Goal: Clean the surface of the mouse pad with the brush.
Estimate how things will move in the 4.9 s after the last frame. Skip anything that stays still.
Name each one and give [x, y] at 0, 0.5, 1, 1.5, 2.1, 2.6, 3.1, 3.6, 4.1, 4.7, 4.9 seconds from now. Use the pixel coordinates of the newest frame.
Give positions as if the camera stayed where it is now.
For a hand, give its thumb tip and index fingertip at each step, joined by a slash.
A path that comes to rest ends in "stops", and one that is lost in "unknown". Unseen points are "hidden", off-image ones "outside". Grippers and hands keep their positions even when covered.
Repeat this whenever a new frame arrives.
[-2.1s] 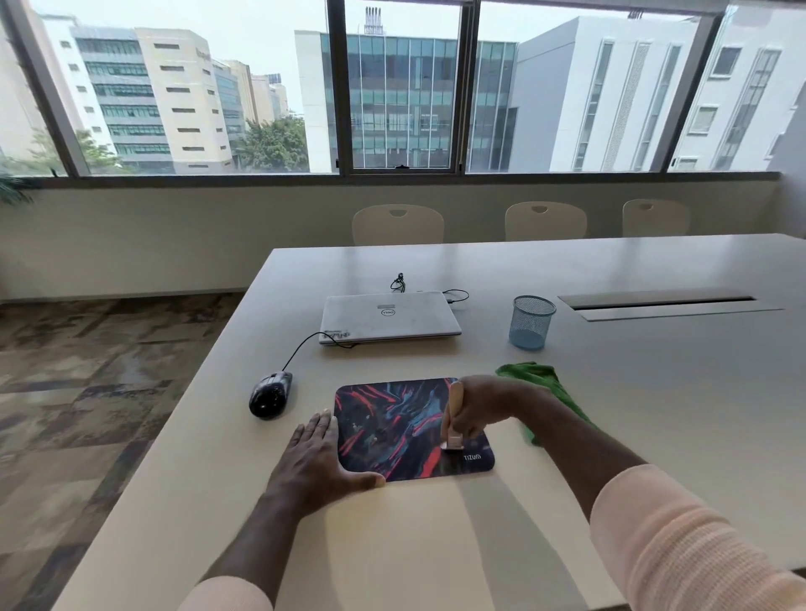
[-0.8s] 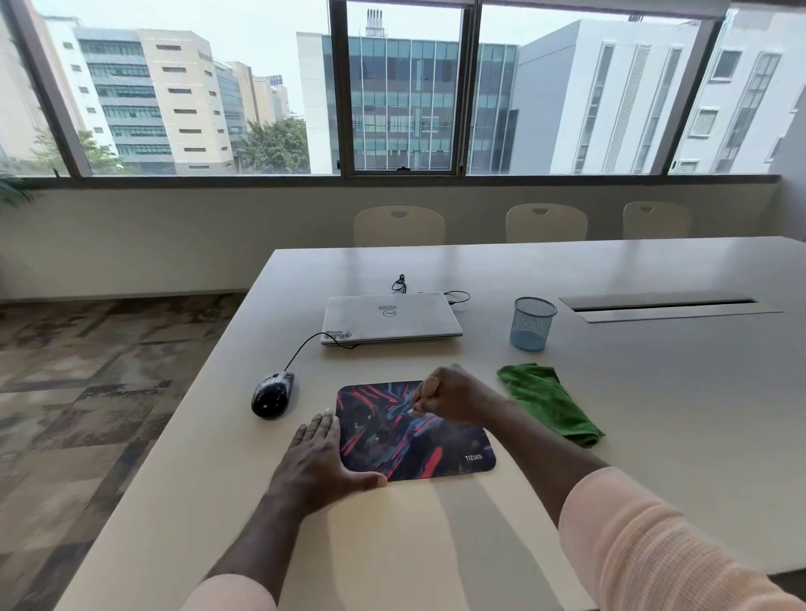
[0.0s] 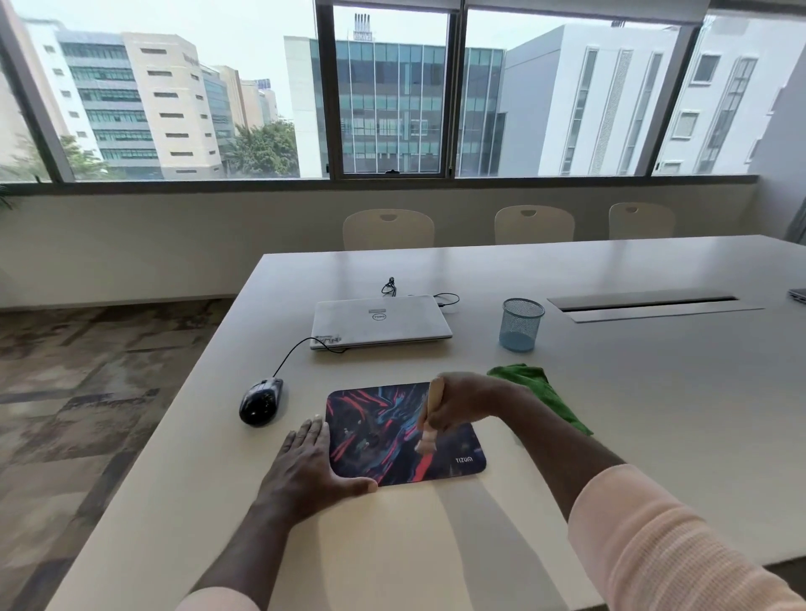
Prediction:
small wooden-handled brush: [431, 416] [454, 395] [460, 401] [463, 396] [456, 424] [447, 411] [453, 414] [408, 429] [440, 413] [466, 427] [428, 393]
right hand: [432, 424]/[421, 423] [453, 408]/[445, 408] [462, 415]/[452, 415] [462, 409]/[454, 409] [459, 438]/[448, 438] [449, 421]/[440, 420] [456, 424]/[448, 426] [407, 437]/[401, 438] [443, 423]/[434, 425] [466, 435]/[457, 437] [422, 402]/[417, 401]

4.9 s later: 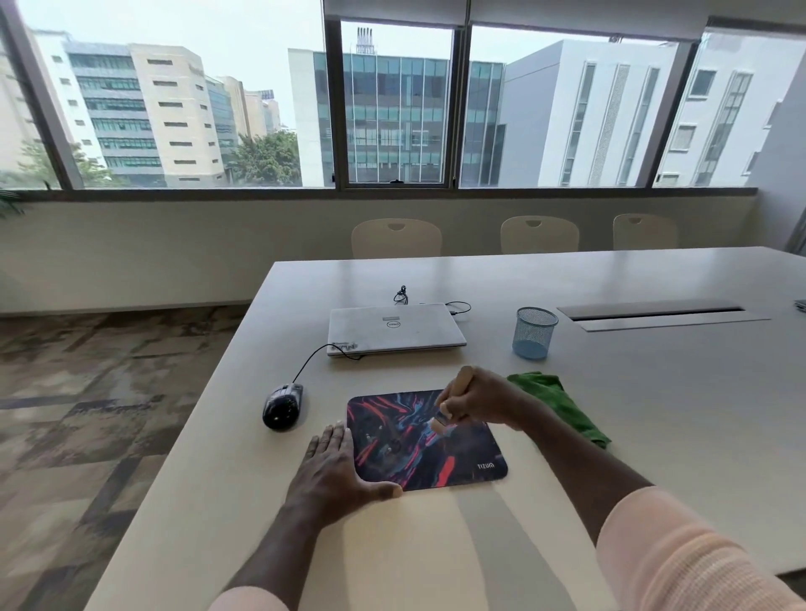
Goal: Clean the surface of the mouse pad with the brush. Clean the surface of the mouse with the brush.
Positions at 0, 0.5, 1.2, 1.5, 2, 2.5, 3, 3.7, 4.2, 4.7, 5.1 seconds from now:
small wooden-handled brush: [451, 399] [377, 375] [306, 355] [303, 358] [308, 353] [308, 370] [292, 376] [298, 387] [289, 388] stops
left hand: [403, 483]/[343, 414] [295, 431]/[257, 421] [302, 414]/[259, 403] stops
right hand: [445, 408]/[440, 408] [363, 387]/[364, 381] [305, 363]/[301, 363] [304, 368]/[301, 369] [306, 364]/[297, 364] [310, 380]/[299, 383] [274, 386]/[290, 384] [300, 396]/[290, 400] [295, 393]/[291, 400] [290, 394]/[284, 398] [294, 392]/[296, 396]

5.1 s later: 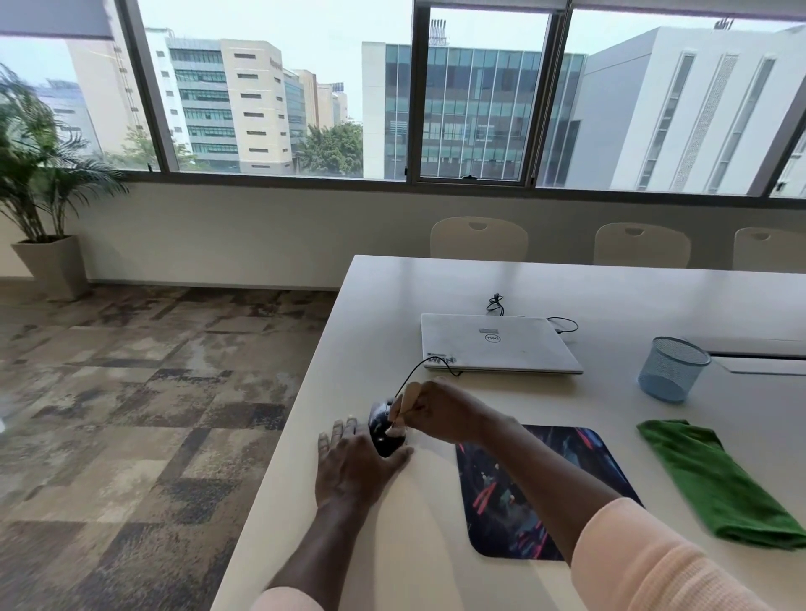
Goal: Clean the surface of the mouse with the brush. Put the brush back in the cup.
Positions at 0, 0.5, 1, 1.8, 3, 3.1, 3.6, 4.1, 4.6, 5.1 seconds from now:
small wooden-handled brush: [403, 408] [429, 404] [460, 416] [590, 417] [688, 332] [677, 348] [677, 360] stops
left hand: [409, 441]/[362, 417] [420, 454]/[365, 425] [425, 425]/[427, 458] [579, 382]/[588, 395] [697, 444]/[631, 413] [697, 445]/[632, 413] [696, 445]/[631, 411] [698, 446]/[632, 412] [672, 439]/[636, 416] [636, 449]/[622, 418]
right hand: [405, 415]/[408, 420] [426, 410]/[423, 415] [460, 416]/[443, 408] [587, 394]/[576, 391] [707, 301]/[707, 321] [689, 317]/[695, 337] [679, 324]/[700, 349] [677, 331]/[683, 347] [693, 399]/[689, 403] [656, 458]/[654, 429]

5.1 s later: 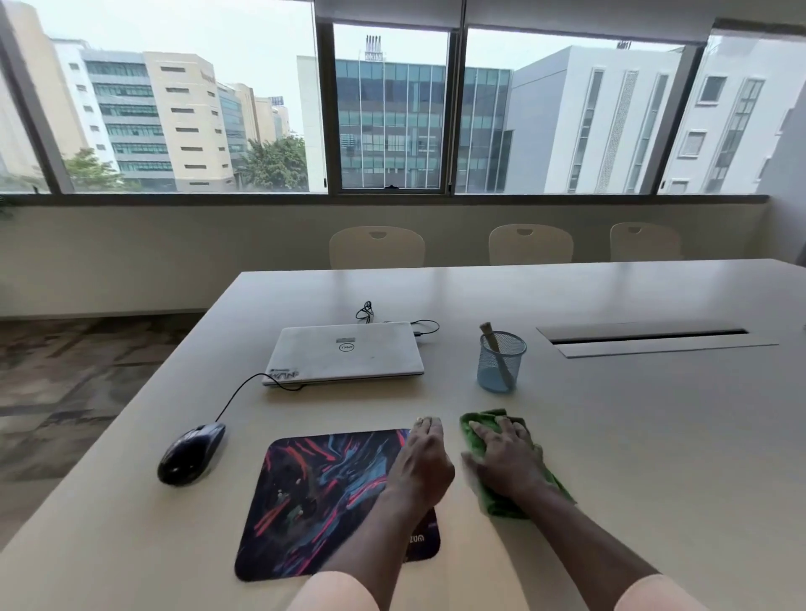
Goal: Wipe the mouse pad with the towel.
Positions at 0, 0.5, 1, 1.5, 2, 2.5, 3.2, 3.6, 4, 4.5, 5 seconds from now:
green folded towel: [510, 465] [408, 472] [375, 497] [323, 526] [326, 499] [325, 489] [328, 483] [331, 487] [325, 510] [332, 525] [312, 489]
left hand: [433, 445]/[432, 414] [333, 453]/[317, 423] [298, 513]/[265, 456] [304, 535]/[265, 457] [307, 539]/[263, 455] stops
right hand: [464, 450]/[473, 420] [396, 433]/[382, 417] [340, 465]/[357, 431] [293, 504]/[285, 475] [295, 473]/[294, 446] [289, 458]/[289, 437] [289, 459]/[288, 435] [297, 462]/[293, 439] [283, 502]/[269, 477] [290, 508]/[278, 488] [273, 463]/[274, 445]

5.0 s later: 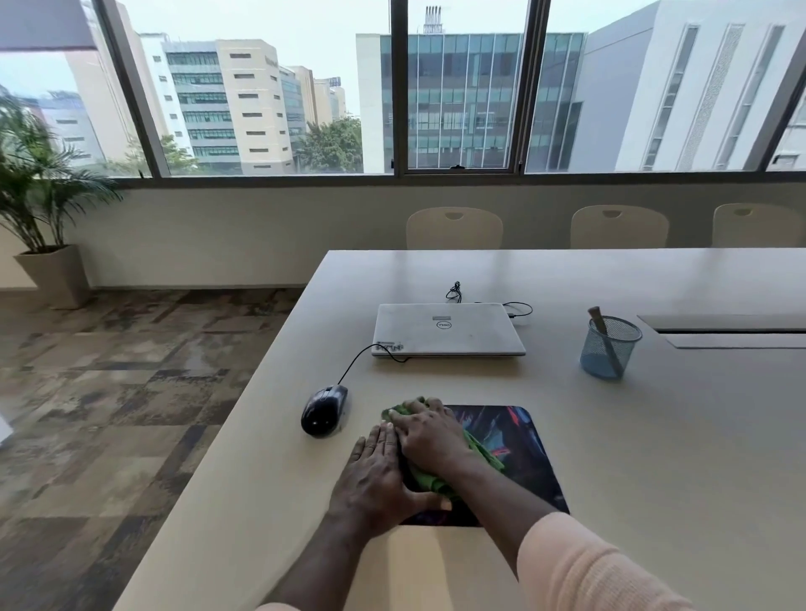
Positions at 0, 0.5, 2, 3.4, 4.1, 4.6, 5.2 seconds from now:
green folded towel: [438, 452] [473, 453] [444, 456] [473, 493] [462, 470] [476, 476] [461, 487]
left hand: [448, 498]/[390, 415] [451, 498]/[389, 417] [451, 502]/[389, 417] [451, 500]/[388, 418] [451, 502]/[388, 418] [434, 529]/[387, 425] [436, 528]/[386, 423]
right hand: [398, 426]/[393, 410] [457, 415]/[464, 419] [405, 425]/[398, 405] [428, 478]/[410, 464] [428, 438]/[401, 436] [425, 458]/[411, 433] [416, 466]/[398, 451]

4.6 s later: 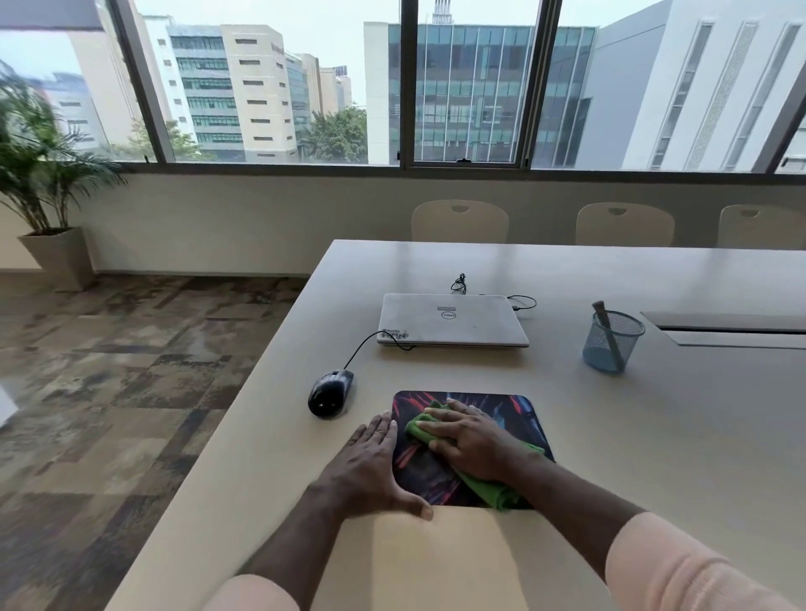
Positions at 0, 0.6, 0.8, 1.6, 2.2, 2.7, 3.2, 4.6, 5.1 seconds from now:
green folded towel: [477, 460] [463, 470] [471, 486] [480, 495] [521, 502] [488, 491] [492, 471] [504, 524] [513, 540]
left hand: [436, 508]/[392, 409] [438, 507]/[391, 407] [440, 504]/[392, 406] [437, 503]/[392, 408] [420, 451]/[403, 413] stops
right hand: [428, 442]/[415, 418] [420, 448]/[403, 434] [417, 472]/[398, 460] [431, 481]/[408, 476] [468, 482]/[449, 458] [430, 459]/[425, 430] [446, 439]/[440, 414] [478, 468]/[470, 454] [478, 492]/[473, 458]

